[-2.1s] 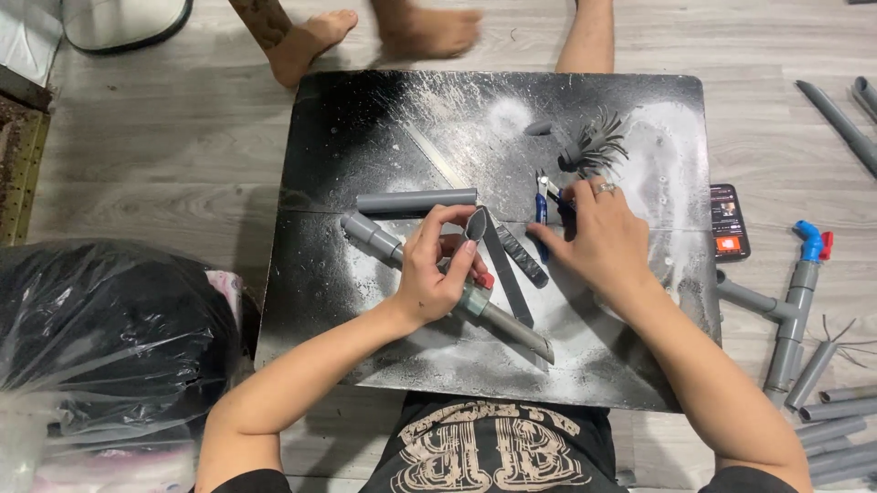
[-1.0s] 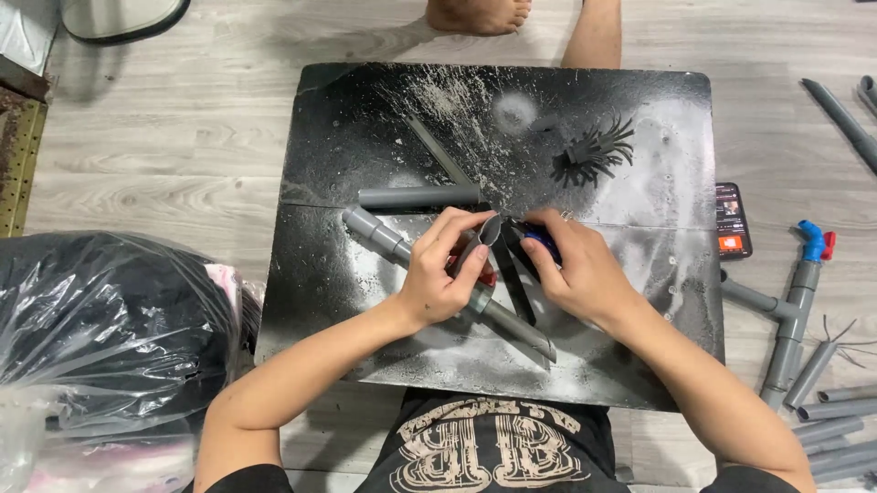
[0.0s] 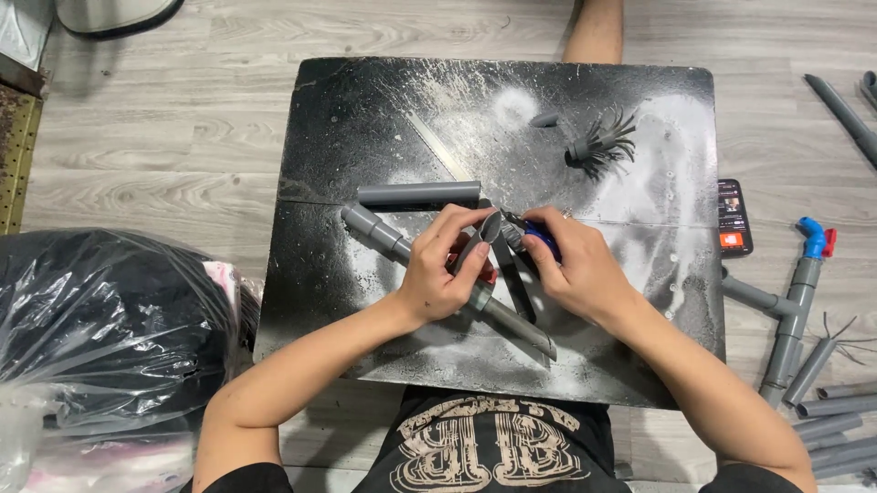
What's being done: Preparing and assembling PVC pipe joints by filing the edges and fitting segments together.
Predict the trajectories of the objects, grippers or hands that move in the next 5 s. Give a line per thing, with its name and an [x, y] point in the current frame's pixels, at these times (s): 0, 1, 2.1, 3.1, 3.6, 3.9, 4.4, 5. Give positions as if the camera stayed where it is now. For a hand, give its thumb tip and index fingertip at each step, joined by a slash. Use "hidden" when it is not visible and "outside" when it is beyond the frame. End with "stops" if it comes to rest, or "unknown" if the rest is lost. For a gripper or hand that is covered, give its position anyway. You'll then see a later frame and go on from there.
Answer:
short gray PVC pipe with angled tip: [478, 240] [478, 240] [478, 241] [479, 239] [481, 235] [485, 238] [480, 254] [483, 257]
blue-handled flush cutters: [532, 231] [531, 232] [531, 231] [532, 231] [547, 218] [563, 217] stops
right hand: [527, 238]/[522, 220] [525, 239]/[521, 221] [526, 239]/[520, 221] [525, 238]/[518, 224] [540, 226]/[551, 203] [529, 237]/[523, 195] [517, 255]/[508, 208] [519, 266]/[509, 219]

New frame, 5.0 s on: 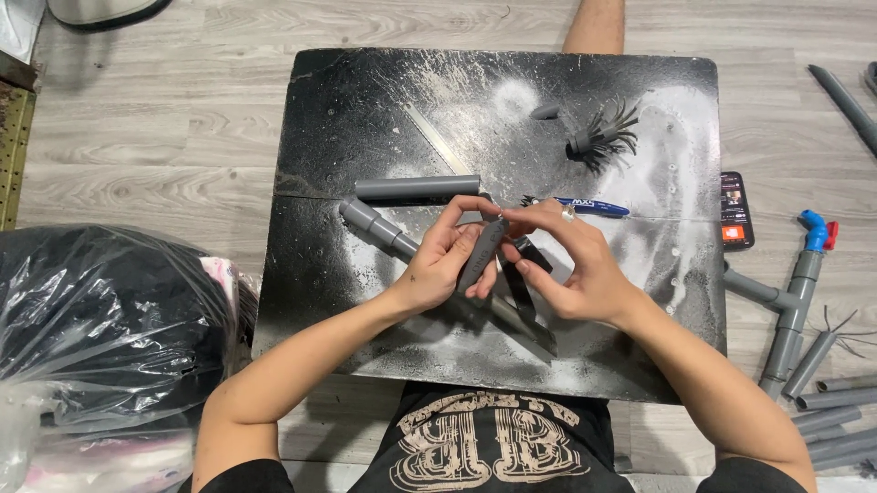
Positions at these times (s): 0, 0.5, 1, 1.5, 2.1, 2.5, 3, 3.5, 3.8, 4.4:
short gray PVC pipe with angled tip: [481, 252] [481, 250] [486, 248] [456, 212] [468, 226] [468, 229] [468, 229] [465, 229] [467, 232] [474, 238]
black nail file: [514, 273] [514, 273] [514, 273] [505, 258] [538, 221] [507, 234] [501, 249] [508, 247] stops
left hand: [468, 222]/[491, 207] [467, 222]/[489, 208] [494, 248]/[502, 234] [470, 206]/[472, 179] [485, 226]/[485, 196] [485, 231]/[484, 191] [484, 233]/[481, 191] [479, 230]/[477, 188] [490, 231]/[477, 215] [498, 236]/[486, 224]
right hand: [517, 261]/[506, 213] [515, 261]/[517, 212] [524, 245]/[518, 246] [494, 257]/[518, 247] [547, 238]/[534, 190] [515, 253]/[500, 198] [506, 248]/[498, 193] [515, 246]/[498, 197] stops

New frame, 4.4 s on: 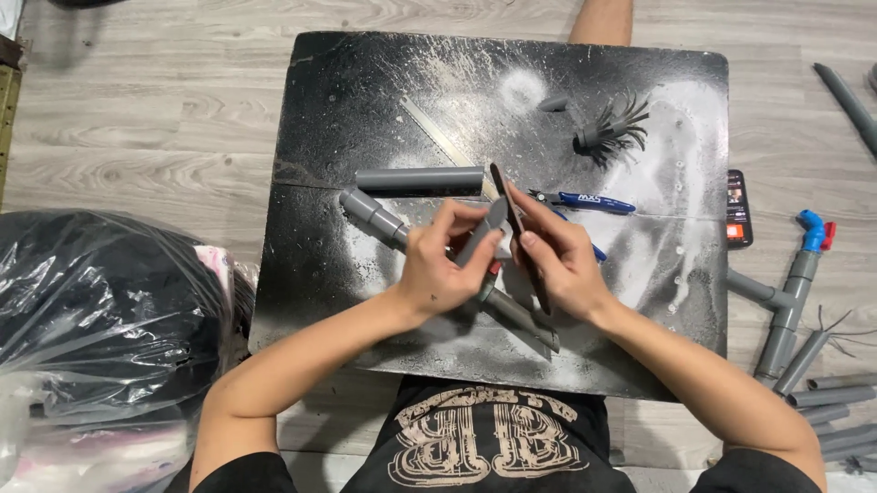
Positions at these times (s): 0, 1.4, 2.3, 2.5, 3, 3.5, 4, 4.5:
short gray PVC pipe with angled tip: [481, 231] [481, 237] [474, 237] [477, 235] [484, 232] [490, 252] [477, 227] [477, 230]
black nail file: [521, 238] [549, 211] [531, 238] [560, 210] [568, 216] [570, 216] [559, 224] [537, 235]
left hand: [506, 229]/[494, 217] [506, 238]/[494, 220] [493, 231]/[484, 223] [497, 236]/[487, 223] [506, 237]/[495, 218] [501, 254]/[499, 240] [487, 221]/[492, 208] [496, 229]/[498, 205]
right hand: [523, 236]/[506, 186] [555, 221]/[543, 168] [527, 253]/[507, 214] [557, 214]/[544, 167] [547, 215]/[540, 203] [534, 233]/[540, 223] [548, 217]/[552, 171] [521, 234]/[509, 201]

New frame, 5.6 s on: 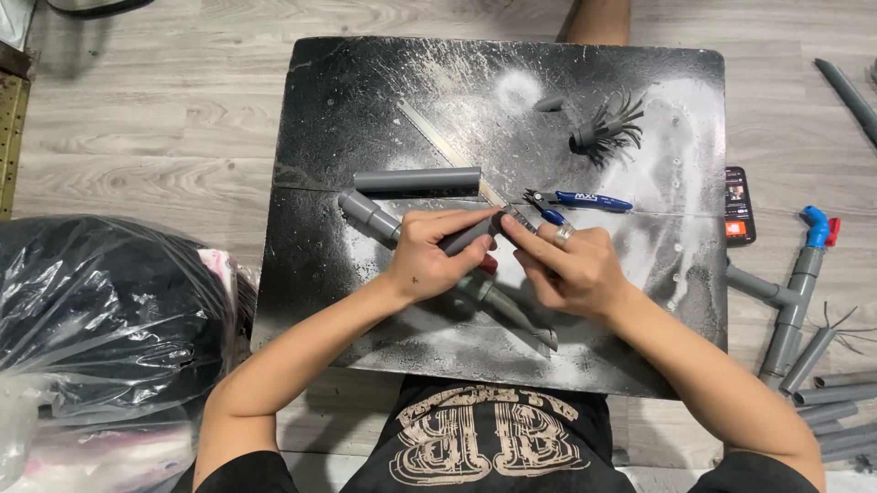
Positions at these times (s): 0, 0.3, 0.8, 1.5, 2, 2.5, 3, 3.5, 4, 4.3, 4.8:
black nail file: [528, 249] [530, 246] [543, 228] [542, 228] [530, 240] [542, 236] [536, 236] [524, 253] [524, 249] [534, 239] [528, 245]
left hand: [491, 233]/[504, 210] [491, 237]/[502, 210] [492, 235]/[503, 213] [488, 227]/[493, 202] [483, 224]/[493, 205] [477, 217]/[487, 202] [485, 225]/[500, 221] [466, 209]/[473, 235] [468, 209]/[473, 234] stops
right hand: [522, 248]/[502, 223] [522, 246]/[503, 216] [523, 226]/[512, 192] [532, 229]/[520, 189] [516, 235]/[509, 195] [526, 230]/[518, 192] [533, 225]/[506, 202] [527, 242]/[496, 217] [525, 240]/[499, 218] [530, 229]/[507, 198] [522, 232]/[497, 208]

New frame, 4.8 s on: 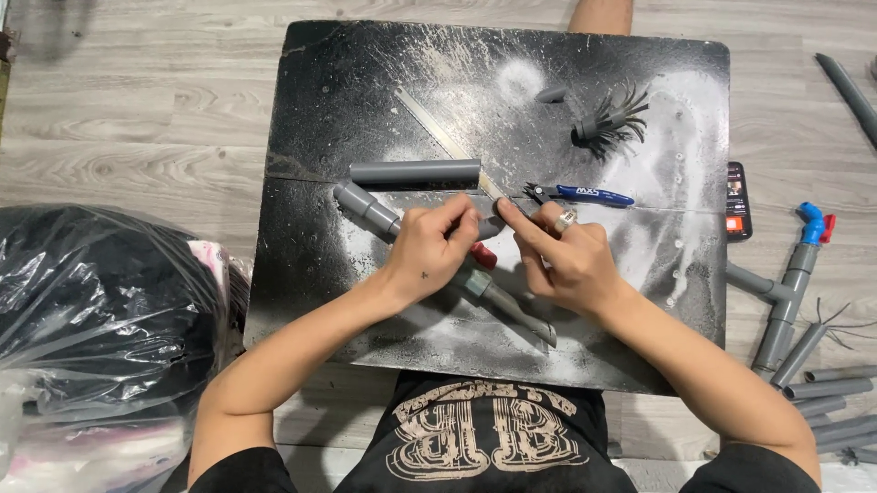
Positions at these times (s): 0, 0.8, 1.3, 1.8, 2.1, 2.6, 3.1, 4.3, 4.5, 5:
short gray PVC pipe with angled tip: [473, 229] [468, 221] [470, 227] [467, 215] [468, 214] [470, 224] [472, 230] [469, 221] [478, 247] [469, 216]
black nail file: [529, 242] [533, 256] [532, 250] [531, 251] [533, 249] [532, 251] [529, 249] [530, 250] [557, 226] [541, 251]
left hand: [473, 209]/[472, 232] [463, 206]/[463, 222] [471, 214]/[466, 227] [462, 206]/[461, 217] [460, 201]/[463, 214] [468, 211]/[467, 221] [475, 218]/[470, 230] [472, 212]/[467, 221] [488, 235]/[480, 243] [461, 200]/[468, 214]
right hand: [523, 229]/[497, 204] [526, 240]/[503, 216] [526, 237]/[502, 214] [521, 235]/[497, 212] [523, 236]/[498, 210] [523, 235]/[500, 213] [522, 237]/[495, 209] [525, 237]/[496, 210] [552, 215]/[526, 180] [534, 246]/[511, 207]

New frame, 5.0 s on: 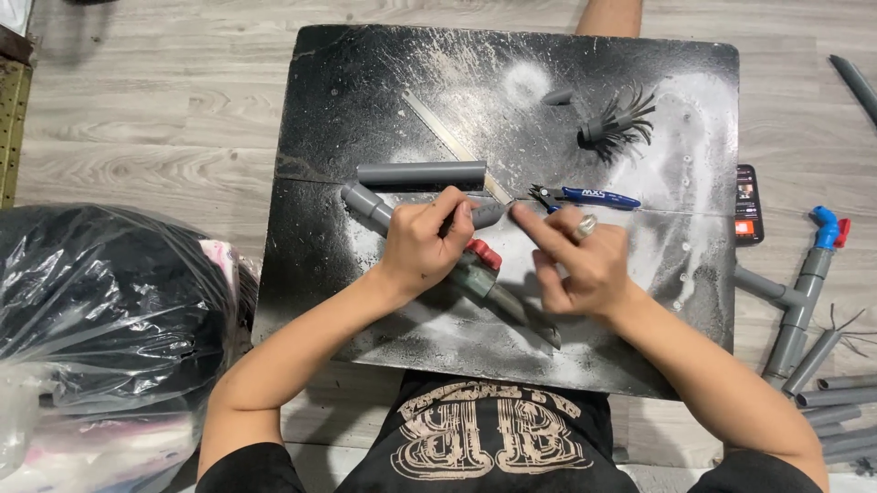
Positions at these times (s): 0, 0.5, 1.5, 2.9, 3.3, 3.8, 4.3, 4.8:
short gray PVC pipe with angled tip: [471, 215] [474, 233] [472, 219] [473, 231] [464, 227] [462, 230] [463, 227] [469, 215]
black nail file: [544, 251] [524, 248] [525, 251] [524, 250] [514, 251] [529, 225] [520, 244] [533, 247]
left hand: [463, 200]/[471, 214] [484, 217]/[478, 235] [476, 208]/[481, 235] [474, 213]/[479, 236] [473, 208]/[470, 240] [471, 204]/[469, 243] [468, 210]/[471, 235] [463, 198]/[473, 215]
right hand: [537, 246]/[514, 207] [527, 241]/[488, 207] [532, 244]/[492, 216] [533, 244]/[493, 214] [526, 249]/[482, 219] [538, 240]/[493, 208] [534, 241]/[487, 213] [534, 240]/[504, 211]

